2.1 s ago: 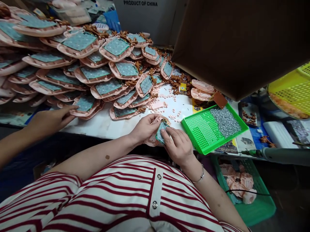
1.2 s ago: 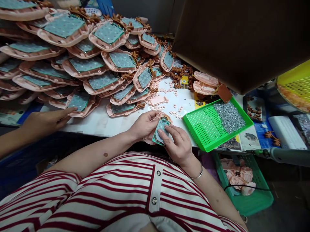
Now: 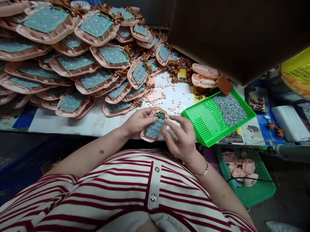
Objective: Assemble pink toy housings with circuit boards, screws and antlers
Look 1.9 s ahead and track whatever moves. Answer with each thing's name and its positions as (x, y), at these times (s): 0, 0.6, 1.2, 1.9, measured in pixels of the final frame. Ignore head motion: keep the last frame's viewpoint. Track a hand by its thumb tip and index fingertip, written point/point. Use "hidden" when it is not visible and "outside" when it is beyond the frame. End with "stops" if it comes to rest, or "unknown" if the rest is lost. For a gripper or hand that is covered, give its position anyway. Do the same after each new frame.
left hand: (160, 118)/(163, 113) (160, 116)/(163, 112) (160, 111)/(163, 109) (162, 121)/(163, 115)
right hand: (162, 131)/(162, 120) (160, 130)/(165, 112) (150, 135)/(164, 108) (153, 133)/(160, 111)

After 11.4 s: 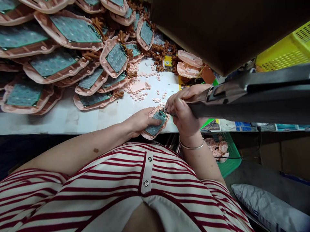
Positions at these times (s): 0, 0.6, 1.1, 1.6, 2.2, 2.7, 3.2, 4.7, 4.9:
pink toy housing: (155, 123) (151, 112) (146, 107) (140, 96) (138, 112) (138, 120) (146, 126) (139, 123) (139, 124)
circuit board with teal keypad: (155, 123) (151, 111) (146, 106) (139, 96) (137, 111) (137, 120) (145, 131) (139, 123) (139, 124)
electric screwdriver: (262, 115) (275, 118) (308, 131) stops
brown toy antler: hidden hidden hidden (161, 70) (153, 93) (159, 98) (156, 119) (150, 101) (149, 102)
left hand: (165, 124)/(164, 115) (158, 110)/(159, 103) (151, 103)/(154, 97) (142, 89)/(144, 84) (140, 107)/(145, 100) (143, 120)/(148, 110) (146, 141)/(155, 124) (148, 125)/(150, 117) (148, 126)/(150, 118)

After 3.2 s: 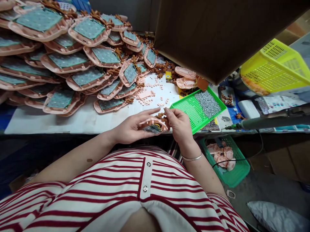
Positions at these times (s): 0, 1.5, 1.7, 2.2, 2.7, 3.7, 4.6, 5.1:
pink toy housing: (153, 125) (146, 124) (146, 125) (146, 130) (143, 131) (76, 26) (45, 24) (45, 24)
circuit board with teal keypad: (152, 129) (147, 123) (147, 124) (147, 130) (144, 131) (77, 26) (44, 21) (44, 21)
brown toy antler: (162, 117) (156, 103) (155, 104) (156, 113) (153, 116) outside hidden hidden
pink toy housing: (186, 73) (186, 73) (186, 73) (186, 73) (186, 73) hidden (185, 70) (194, 46)
left hand: (155, 135)/(161, 121) (156, 122)/(156, 118) (155, 123)/(156, 119) (155, 130)/(157, 127) (153, 132)/(153, 128) (95, 20)/outside unknown
right hand: (164, 107)/(165, 115) (160, 108)/(163, 108) (159, 110)/(162, 110) (158, 110)/(158, 107) (152, 115)/(156, 115) (174, 105)/(173, 102) (184, 78)/(187, 72) (193, 62)/(190, 63)

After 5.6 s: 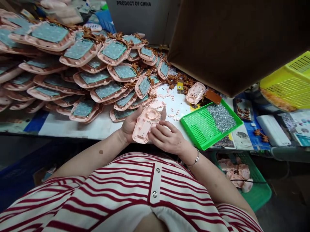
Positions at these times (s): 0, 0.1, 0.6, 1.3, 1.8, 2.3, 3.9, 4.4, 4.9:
pink toy housing: (146, 125) (143, 127) (136, 125) (136, 121) (137, 124) (145, 140) (151, 142) (153, 140) (154, 143)
circuit board with teal keypad: (163, 113) (161, 116) (156, 112) (151, 109) (151, 118) hidden (178, 170) (174, 166) (173, 159)
small round black speaker: hidden hidden hidden hidden (166, 125) (158, 128) (165, 131) (166, 129) (165, 126)
left hand: (144, 105)/(161, 116) (141, 108)/(156, 116) (131, 102)/(151, 113) (128, 96)/(147, 101) (139, 114)/(146, 104) (144, 121)/(161, 125) (152, 128)/(172, 118) (154, 122)/(171, 125) unknown
right hand: (153, 140)/(147, 140) (156, 137)/(152, 129) (154, 121)/(152, 115) (145, 125)/(147, 119) (163, 128)/(161, 124) (159, 131)/(160, 122) (170, 136)/(164, 130) (170, 133)/(166, 129) (167, 132)/(164, 123)

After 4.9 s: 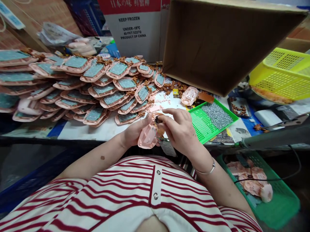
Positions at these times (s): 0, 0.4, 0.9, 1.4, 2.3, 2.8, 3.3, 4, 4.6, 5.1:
pink toy housing: (150, 134) (151, 136) (146, 130) (149, 140) (152, 140) stops
circuit board with teal keypad: (167, 148) (166, 147) (169, 131) (167, 122) (165, 127) (161, 126) (162, 128) (167, 123) (163, 122) (165, 121)
small round black speaker: (158, 119) (156, 123) (149, 119) (154, 130) stops
right hand: (160, 124)/(158, 117) (164, 126)/(155, 119) (172, 132)/(170, 121) (168, 117)/(172, 114) (167, 135)/(167, 124) (156, 129)/(161, 123) (155, 130)/(164, 128) (168, 111)/(166, 109) (164, 106)/(165, 107) (165, 118)/(164, 107)

